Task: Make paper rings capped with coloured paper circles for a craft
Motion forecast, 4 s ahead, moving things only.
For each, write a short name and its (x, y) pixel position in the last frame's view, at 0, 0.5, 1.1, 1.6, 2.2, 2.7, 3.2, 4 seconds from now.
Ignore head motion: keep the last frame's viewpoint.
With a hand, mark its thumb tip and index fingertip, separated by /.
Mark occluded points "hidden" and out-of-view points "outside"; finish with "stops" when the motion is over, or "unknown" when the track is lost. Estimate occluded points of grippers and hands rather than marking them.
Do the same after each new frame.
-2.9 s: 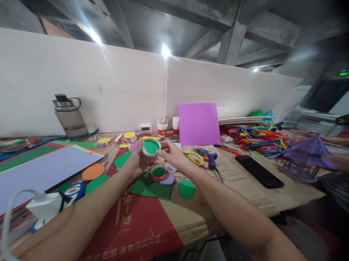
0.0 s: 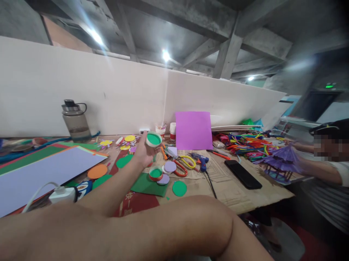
white paper ring with green cap: (154, 140) (158, 116) (153, 133) (158, 149) (160, 148) (151, 146) (153, 149) (151, 144)
red-handled scissors: (179, 167) (179, 167) (179, 167) (179, 167) (179, 167) (179, 167) (177, 153) (173, 145)
yellow-handled scissors: (187, 162) (187, 162) (187, 162) (187, 162) hidden hidden (198, 150) hidden
left hand: (147, 129)/(157, 136) (148, 109)/(162, 113) (141, 128)/(159, 130) (152, 140)/(162, 142) (155, 138)/(164, 141) (145, 142)/(152, 141) (146, 143)/(155, 146) (146, 141)/(152, 141)

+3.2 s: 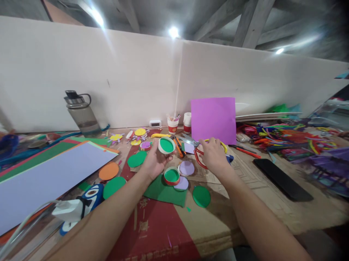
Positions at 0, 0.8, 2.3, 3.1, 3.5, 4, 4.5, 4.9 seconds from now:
white paper ring with green cap: (166, 146) (164, 141) (159, 139) (160, 141) (162, 143) (161, 144) (159, 142) (163, 145)
red-handled scissors: (197, 154) (196, 148) (185, 153) stops
left hand: (158, 139)/(169, 142) (159, 137)/(165, 137) (151, 134)/(160, 135) (150, 134)/(163, 138) (152, 134)/(163, 141) (150, 133)/(166, 142) (150, 134)/(163, 139) (154, 134)/(167, 142)
right hand: (205, 152)/(200, 143) (187, 150)/(185, 143) (188, 156)/(183, 150) (189, 155)/(183, 148) (186, 156)/(182, 146) stops

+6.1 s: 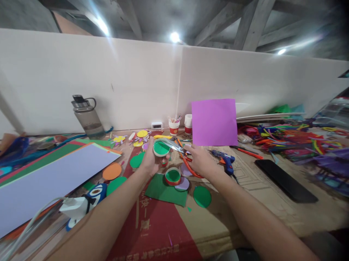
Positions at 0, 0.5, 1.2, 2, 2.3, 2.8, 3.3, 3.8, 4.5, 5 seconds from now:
thin white paper strip: hidden hidden hidden (176, 157) (177, 158) (178, 162) (180, 166) (181, 167) (183, 170) (182, 169)
left hand: (154, 134)/(167, 145) (144, 135)/(163, 144) (151, 134)/(166, 146) (148, 134)/(162, 144) (153, 134)/(167, 146) (146, 134)/(163, 145) (153, 136)/(167, 147) (147, 135)/(166, 148) (155, 136)/(170, 145) (147, 134)/(164, 148)

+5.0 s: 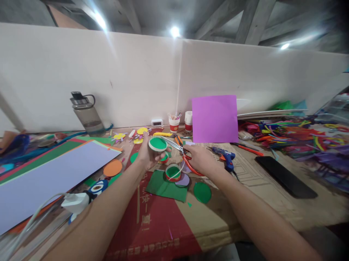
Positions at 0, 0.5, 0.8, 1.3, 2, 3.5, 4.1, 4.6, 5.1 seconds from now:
white paper ring with green cap: (158, 144) (163, 146) (160, 145) (157, 146) (158, 141) (166, 152) (168, 156) (170, 159) (170, 159)
red paper ring with green cap: (173, 173) (173, 173) (173, 173) (173, 173) (173, 173) (179, 166) (184, 153) (167, 137) (165, 136)
red-handled scissors: (183, 152) (184, 151) (184, 151) (183, 152) (185, 155) (186, 155) (191, 143) (187, 148) (186, 151)
thin white paper strip: (182, 166) (178, 169) (178, 169) (177, 168) (178, 153) (176, 194) stops
left hand: (147, 130)/(164, 145) (153, 133)/(168, 143) (151, 132)/(166, 144) (146, 131)/(163, 148) (152, 132)/(161, 138) (164, 148)/(164, 145) (181, 150)/(186, 144) (163, 136)/(163, 130) (160, 135)/(160, 127)
right hand: (186, 156)/(183, 152) (186, 156)/(182, 149) (186, 156)/(181, 150) (186, 157)/(181, 152) (185, 160)/(177, 153) (183, 158)/(179, 149) (187, 147)/(188, 137) (186, 150)/(182, 143) (187, 154)/(181, 146)

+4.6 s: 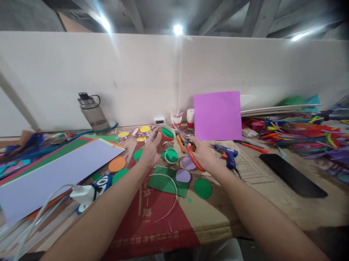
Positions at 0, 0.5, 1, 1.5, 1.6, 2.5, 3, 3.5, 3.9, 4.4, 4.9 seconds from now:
red paper ring with green cap: (167, 133) (165, 133) (164, 132) (167, 136) (166, 136) (161, 139) (159, 136) (162, 139) (159, 139) (160, 136) (162, 139)
left hand: (162, 133)/(164, 127) (160, 132)/(160, 125) (158, 130)/(161, 127) (159, 131)/(165, 131) (158, 130)/(165, 131) (154, 130)/(167, 137) (148, 127)/(162, 130) (153, 127)/(167, 138) (149, 125)/(164, 139) (151, 127)/(164, 135) (153, 127)/(165, 138)
right hand: (186, 147)/(183, 140) (187, 151)/(182, 143) (189, 150)/(184, 144) (190, 150)/(184, 140) (190, 150)/(183, 140) (188, 152)/(182, 142) (188, 151)/(184, 147) stops

